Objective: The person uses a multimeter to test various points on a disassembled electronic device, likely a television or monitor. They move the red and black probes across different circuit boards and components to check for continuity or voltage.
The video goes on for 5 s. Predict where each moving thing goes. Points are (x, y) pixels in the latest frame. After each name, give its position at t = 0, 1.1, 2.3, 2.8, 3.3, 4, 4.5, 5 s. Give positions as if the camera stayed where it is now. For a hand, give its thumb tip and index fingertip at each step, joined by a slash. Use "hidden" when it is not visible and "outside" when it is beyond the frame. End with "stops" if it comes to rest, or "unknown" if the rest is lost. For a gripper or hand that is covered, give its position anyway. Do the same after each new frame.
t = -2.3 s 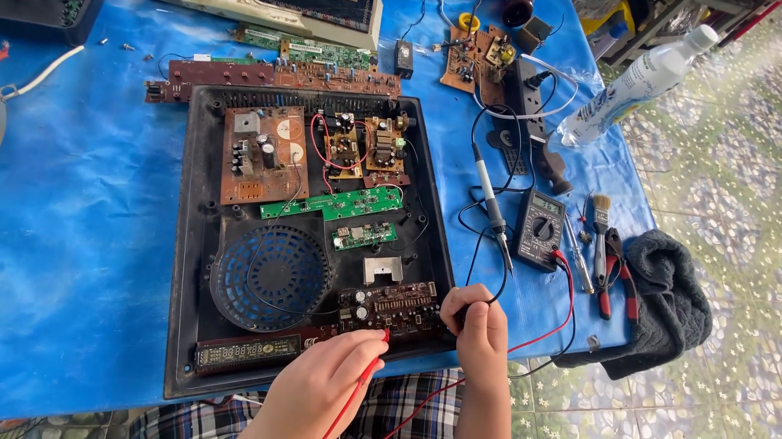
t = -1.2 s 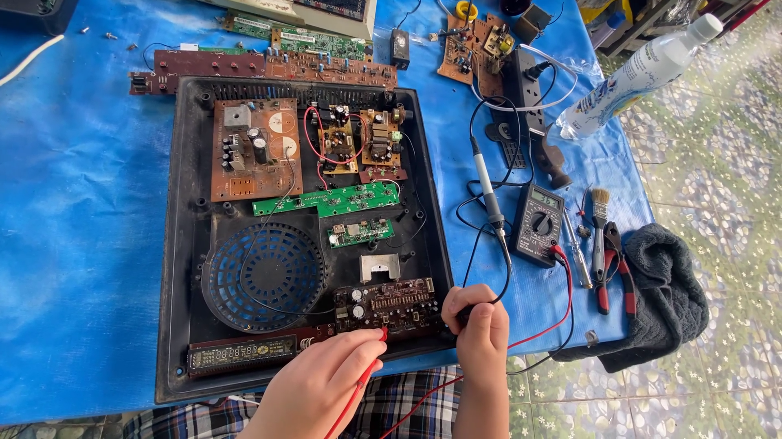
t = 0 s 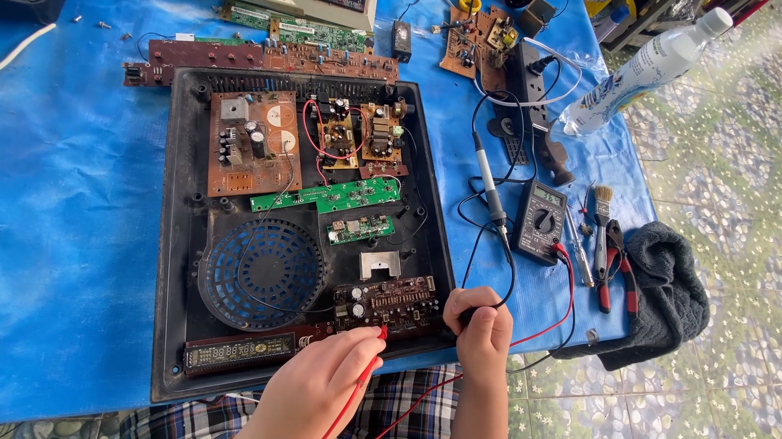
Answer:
red multimeter probe: (378, 345) (379, 341) (267, 356) (268, 356) (269, 353) stops
black multimeter probe: (463, 318) (462, 317) (337, 334) (340, 330) (337, 333) (337, 339) (335, 339) (330, 342)
left hand: (375, 367)/(383, 342) (370, 368)/(382, 341) (265, 361)/(279, 354) (270, 358)/(279, 354) (272, 356)/(279, 351) (269, 351)/(270, 353) stops
right hand: (486, 311)/(455, 312) (486, 311)/(453, 309) (325, 337)/(318, 325) (330, 330)/(323, 319) (329, 331)/(317, 330) (328, 340)/(316, 328) (325, 337)/(311, 336) (319, 340)/(306, 342)

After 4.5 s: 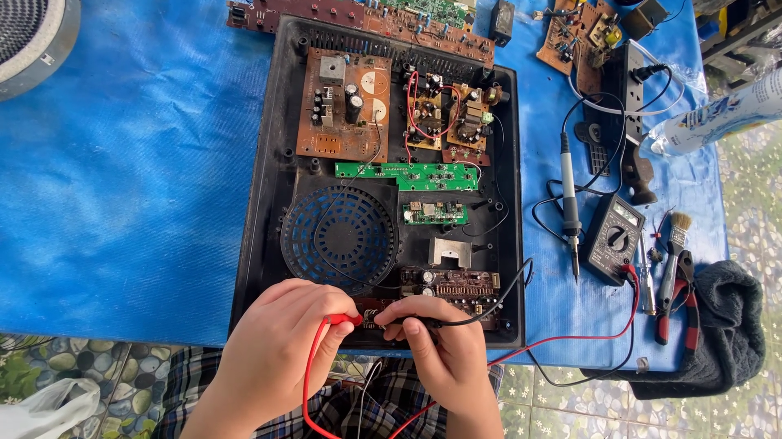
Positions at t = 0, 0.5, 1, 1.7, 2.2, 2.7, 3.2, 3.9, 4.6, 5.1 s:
black multimeter probe: (417, 321) (411, 323) (410, 324) (408, 334) (400, 341) (405, 320) (448, 317) (438, 308) (432, 312) (431, 305)
right hand: (410, 317)/(389, 312) (404, 319)/(383, 317) (404, 322)/(385, 317) (389, 331)/(377, 323) (377, 339)/(371, 329) (402, 324)/(391, 285) (448, 323)/(437, 288) (421, 306)/(415, 279) (415, 307)/(406, 302) (417, 300)/(411, 292)

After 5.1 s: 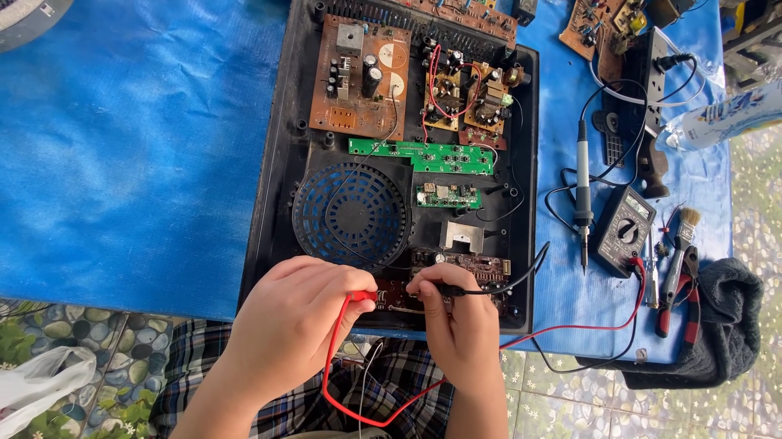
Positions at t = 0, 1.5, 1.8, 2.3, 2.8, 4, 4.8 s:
red multimeter probe: (362, 295) (374, 300) (373, 301) (358, 301) (255, 307) (288, 309) (294, 300)
black multimeter probe: (444, 289) (440, 297) (441, 296) (432, 303) (451, 304) (446, 308) (403, 344)
left hand: (369, 296)/(365, 296) (377, 309)/(381, 295) (379, 310)/(380, 296) (359, 306)/(366, 299) (259, 302)/(260, 316) (299, 314)/(314, 307) (304, 302)/(331, 293)
right hand: (430, 284)/(424, 276) (419, 294)/(412, 281) (422, 292)/(418, 277) (412, 296)/(405, 289) (434, 301)/(425, 285) (432, 304)/(422, 291) (380, 342)/(359, 337)

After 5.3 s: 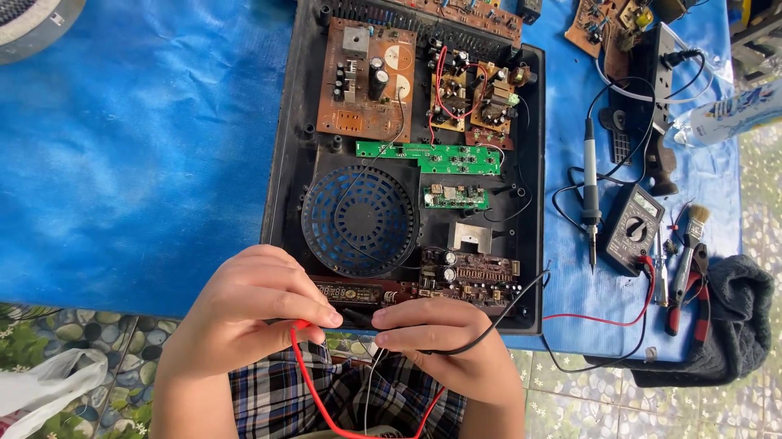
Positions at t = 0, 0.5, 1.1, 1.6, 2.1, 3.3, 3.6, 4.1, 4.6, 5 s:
red multimeter probe: (303, 323) (295, 307) (305, 333) (302, 323) (300, 319) (303, 312) stops
black multimeter probe: (422, 350) (419, 345) (421, 350) (418, 347) (437, 321) (443, 304) (445, 304) (443, 300) (445, 297) (444, 293)
left hand: (329, 334)/(340, 324) (309, 316)/(324, 306) (332, 349)/(326, 333) (327, 334)/(324, 325) (324, 330)/(322, 325) (327, 319)/(331, 313) stops
right hand: (399, 344)/(379, 343) (398, 340)/(376, 337) (398, 345)/(375, 342) (395, 344)/(371, 337) (425, 323)/(412, 317) (427, 303)/(415, 291) (429, 305)/(419, 293) (431, 300)/(420, 288) (429, 296)/(417, 286) (429, 292)/(423, 280)

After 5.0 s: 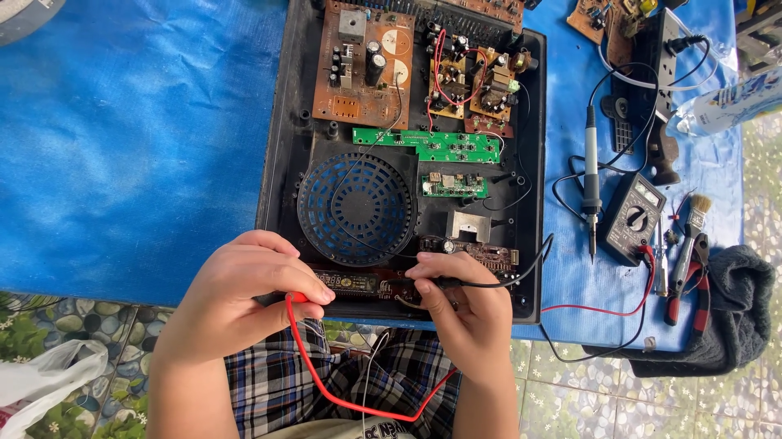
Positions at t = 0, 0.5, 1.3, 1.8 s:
red multimeter probe: (299, 298) (300, 296) (301, 297) (345, 331)
black multimeter probe: (440, 282) (439, 285) (440, 287) (427, 322)
left hand: (321, 305)/(325, 300) (324, 304)/(327, 298) (324, 305)/(327, 299) (358, 336)/(373, 315)
right hand: (425, 281)/(419, 268) (423, 284)/(419, 267) (423, 285)/(419, 269) (402, 311)/(402, 296)

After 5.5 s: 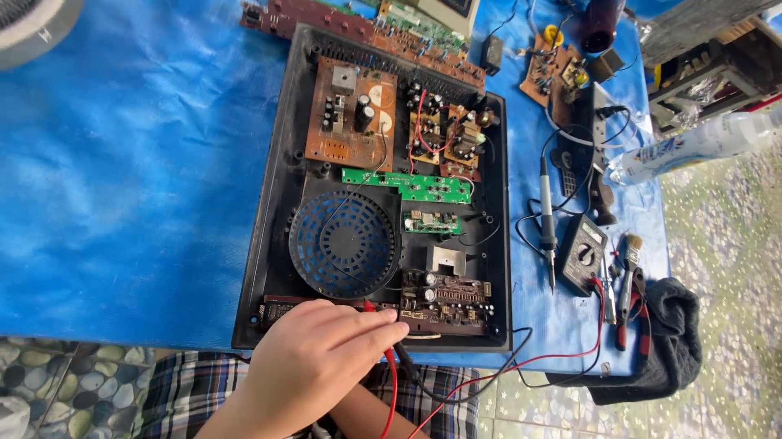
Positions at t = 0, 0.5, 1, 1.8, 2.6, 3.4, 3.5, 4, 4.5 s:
red multimeter probe: (376, 320) (386, 345) (388, 348) (419, 223) (443, 193) (442, 184) (442, 184) (442, 189) (437, 165)
black multimeter probe: (406, 360) (402, 356) (406, 353) (508, 200) (488, 197) (466, 203) (462, 204) (459, 205) (463, 191)
left hand: (386, 339)/(402, 330) (382, 346)/(407, 326) (388, 344)/(413, 326) (420, 239)/(447, 218) (456, 185)/(454, 196) (453, 165)/(442, 187) (452, 160)/(440, 184) (449, 170)/(439, 191) (445, 154)/(432, 171)

